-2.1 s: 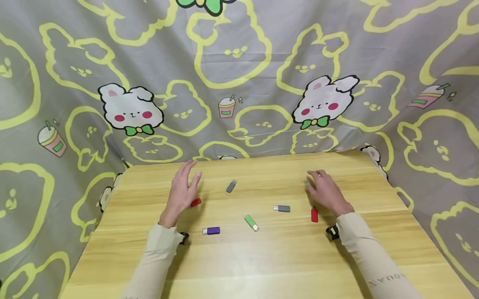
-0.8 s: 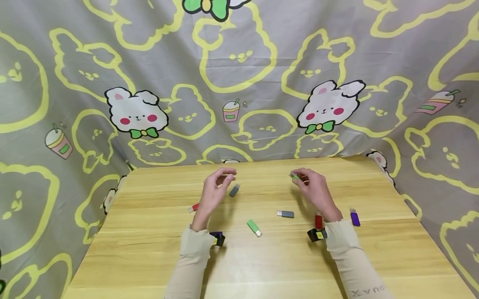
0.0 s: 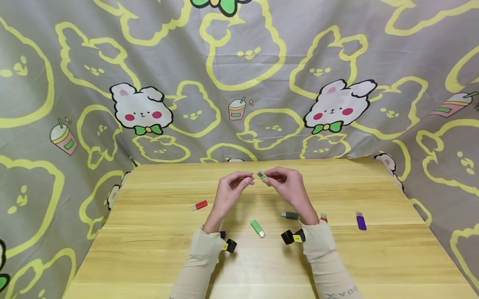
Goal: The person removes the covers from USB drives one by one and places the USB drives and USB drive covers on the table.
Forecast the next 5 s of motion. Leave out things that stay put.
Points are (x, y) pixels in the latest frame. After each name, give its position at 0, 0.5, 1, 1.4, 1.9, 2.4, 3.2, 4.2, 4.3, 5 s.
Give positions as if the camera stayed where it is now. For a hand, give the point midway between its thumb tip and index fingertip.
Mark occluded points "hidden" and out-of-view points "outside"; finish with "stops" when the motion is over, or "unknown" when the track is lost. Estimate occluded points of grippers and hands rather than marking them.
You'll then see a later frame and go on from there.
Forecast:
clear USB cover: (260, 174) (254, 177) (254, 177) (255, 178) (255, 179) (243, 177) (235, 174) (236, 176) stops
left hand: (252, 178) (253, 178) (253, 180) (253, 180) (251, 178) (242, 175) (235, 174) (236, 176) stops
right hand: (264, 178) (257, 182) (255, 183) (257, 183) (259, 185) (265, 183) (269, 173) (266, 173) (266, 171) (274, 172)

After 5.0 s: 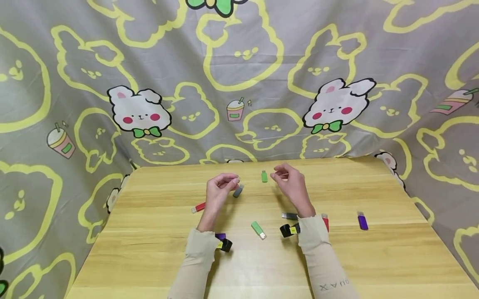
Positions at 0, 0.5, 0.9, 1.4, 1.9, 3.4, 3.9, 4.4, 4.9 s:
gray USB drive: (290, 216) (290, 216) (290, 216) (290, 216) (290, 216) (290, 216) (289, 216) (288, 215) (284, 204)
clear USB cover: (238, 180) (241, 181) (249, 178) (257, 178) stops
clear USB cover: (284, 215) (284, 215) (284, 215) (284, 215) (284, 215) (284, 215) (283, 215) (284, 215) (281, 203)
left hand: (238, 179) (242, 181) (251, 176) (258, 177) (257, 178) (233, 175) stops
right hand: (274, 173) (278, 175) (285, 176) (291, 176) (292, 178) (289, 205) (290, 216) (289, 219) (283, 206)

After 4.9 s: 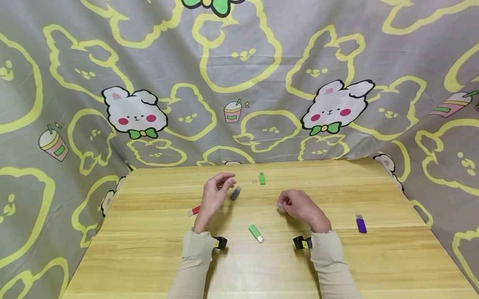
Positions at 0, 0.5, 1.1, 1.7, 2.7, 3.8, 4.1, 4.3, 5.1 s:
gray USB drive: (282, 207) (273, 196) (262, 192) (259, 192) (264, 193) (280, 177) stops
clear USB cover: (279, 205) (271, 193) (259, 190) (257, 189) (237, 181) (241, 183) stops
left hand: (233, 179) (241, 182) (252, 188) (255, 189) (239, 181) (241, 182) stops
right hand: (281, 209) (273, 198) (263, 192) (259, 192) (264, 194) (280, 175) (283, 172) stops

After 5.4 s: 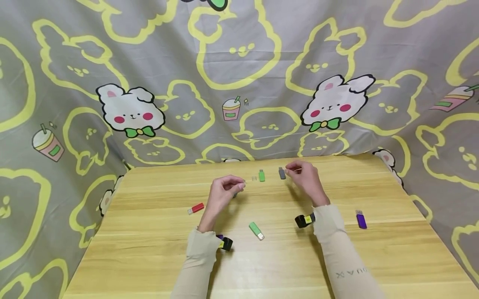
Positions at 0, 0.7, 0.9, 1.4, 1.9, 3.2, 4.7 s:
clear USB cover: (244, 184) (254, 178) (261, 174) (274, 175) stops
left hand: (244, 184) (253, 177) (262, 173) (275, 176) (275, 176) (248, 175) (228, 177)
right hand: (287, 170) (301, 177) (307, 178) (329, 177) (334, 178) (323, 181) (362, 214)

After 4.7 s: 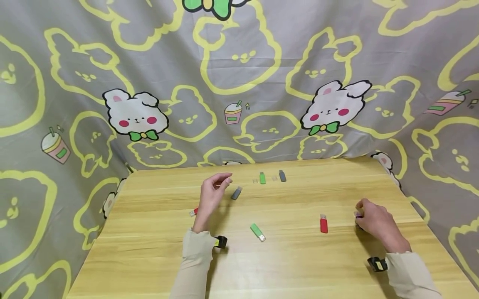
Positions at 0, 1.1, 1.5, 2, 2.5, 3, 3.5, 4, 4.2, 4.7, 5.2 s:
purple USB drive: (359, 218) (299, 192) (278, 186) (260, 185) (256, 187) (258, 188) (261, 189) (278, 185) (287, 180) (301, 173) (300, 175)
clear USB cover: (357, 213) (295, 189) (275, 184) (256, 182) (254, 184) (255, 184) (251, 184) (242, 182) stops
left hand: (230, 178) (238, 179) (243, 182) (249, 183) (253, 185) (255, 186) (250, 182) (242, 181) stops
right hand: (361, 215) (300, 194) (279, 189) (260, 187) (256, 188) (258, 189) (263, 190) (278, 185) (289, 178) (303, 170) (302, 172)

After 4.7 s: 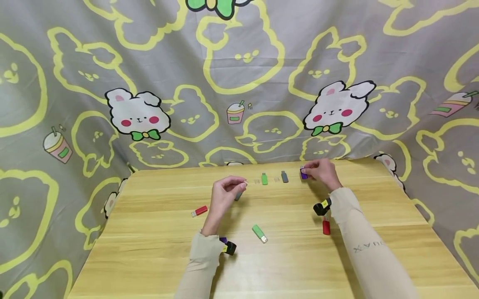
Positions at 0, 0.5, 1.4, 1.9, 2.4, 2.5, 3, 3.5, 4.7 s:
clear USB cover: (245, 184) (245, 184) (255, 184) (277, 177) (292, 176) (294, 177) (297, 178) stops
left hand: (245, 183) (245, 184) (257, 183) (279, 177) (295, 175) (295, 175) (299, 177) (299, 178) (261, 170)
right hand: (305, 171) (305, 173) (317, 170) (323, 181) (330, 183) (332, 184) (334, 186) (336, 188) (326, 190)

